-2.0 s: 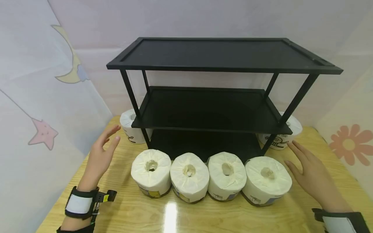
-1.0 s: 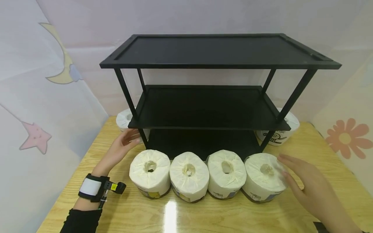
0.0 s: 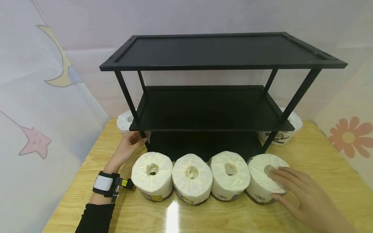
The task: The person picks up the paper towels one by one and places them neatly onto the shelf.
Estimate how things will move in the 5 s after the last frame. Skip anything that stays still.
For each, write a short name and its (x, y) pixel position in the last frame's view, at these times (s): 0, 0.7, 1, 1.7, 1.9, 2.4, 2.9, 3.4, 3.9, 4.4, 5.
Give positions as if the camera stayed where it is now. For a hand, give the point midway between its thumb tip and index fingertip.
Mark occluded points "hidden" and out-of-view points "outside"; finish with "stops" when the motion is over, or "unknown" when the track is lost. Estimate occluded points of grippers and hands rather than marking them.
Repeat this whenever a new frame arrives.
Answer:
wrapped cream paper roll: (268, 178) (268, 178) (268, 178) (274, 177) (278, 176) (289, 168) (295, 158) (292, 144) (280, 134) (282, 127) (277, 116)
right hand: (276, 186) (275, 188) (277, 187) (280, 185) (286, 182) (301, 177) (307, 166) (308, 156) (294, 137) (300, 131) (290, 119)

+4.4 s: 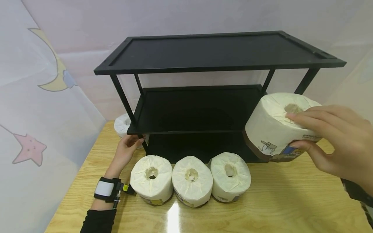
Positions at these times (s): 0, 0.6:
wrapped cream paper roll: (282, 127) (277, 116)
right hand: (300, 132) (290, 119)

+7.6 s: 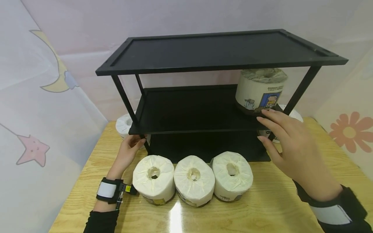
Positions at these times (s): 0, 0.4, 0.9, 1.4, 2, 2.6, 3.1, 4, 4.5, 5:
right hand: (265, 127) (261, 138) (258, 153) (260, 162) (254, 173) (243, 181) (239, 185) (234, 186) (236, 188) (235, 190)

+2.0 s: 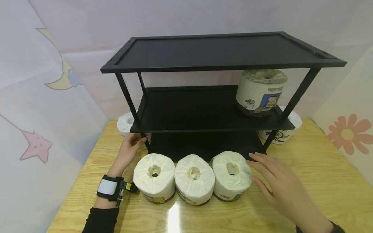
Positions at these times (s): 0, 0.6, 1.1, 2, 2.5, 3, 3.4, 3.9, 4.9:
wrapped cream paper roll: (232, 175) (232, 175) (232, 175) (231, 175) (232, 176) (233, 176) (234, 174) (237, 171) (237, 162)
right hand: (253, 172) (242, 179) (239, 184) (234, 185) (235, 187) (234, 189) (236, 189) (241, 188) (246, 181)

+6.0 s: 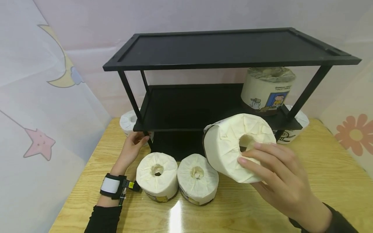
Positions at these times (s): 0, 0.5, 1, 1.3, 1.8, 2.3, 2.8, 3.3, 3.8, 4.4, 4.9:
wrapped cream paper roll: (240, 148) (239, 137) (235, 124) (234, 118) (231, 114) (230, 113) (228, 111) (227, 109) (226, 106) (225, 103) (223, 100)
right hand: (248, 169) (247, 154) (243, 140) (237, 137) (232, 131) (232, 124) (232, 117) (230, 111) (229, 107) (227, 104) (224, 101)

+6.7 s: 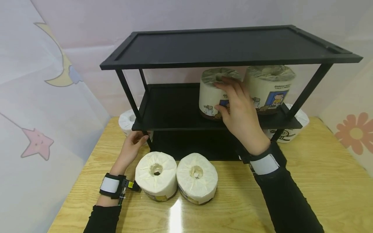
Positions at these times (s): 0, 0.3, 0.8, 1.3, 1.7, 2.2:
right hand: (220, 95) (220, 95) (219, 93) (218, 92) (217, 91) (216, 88)

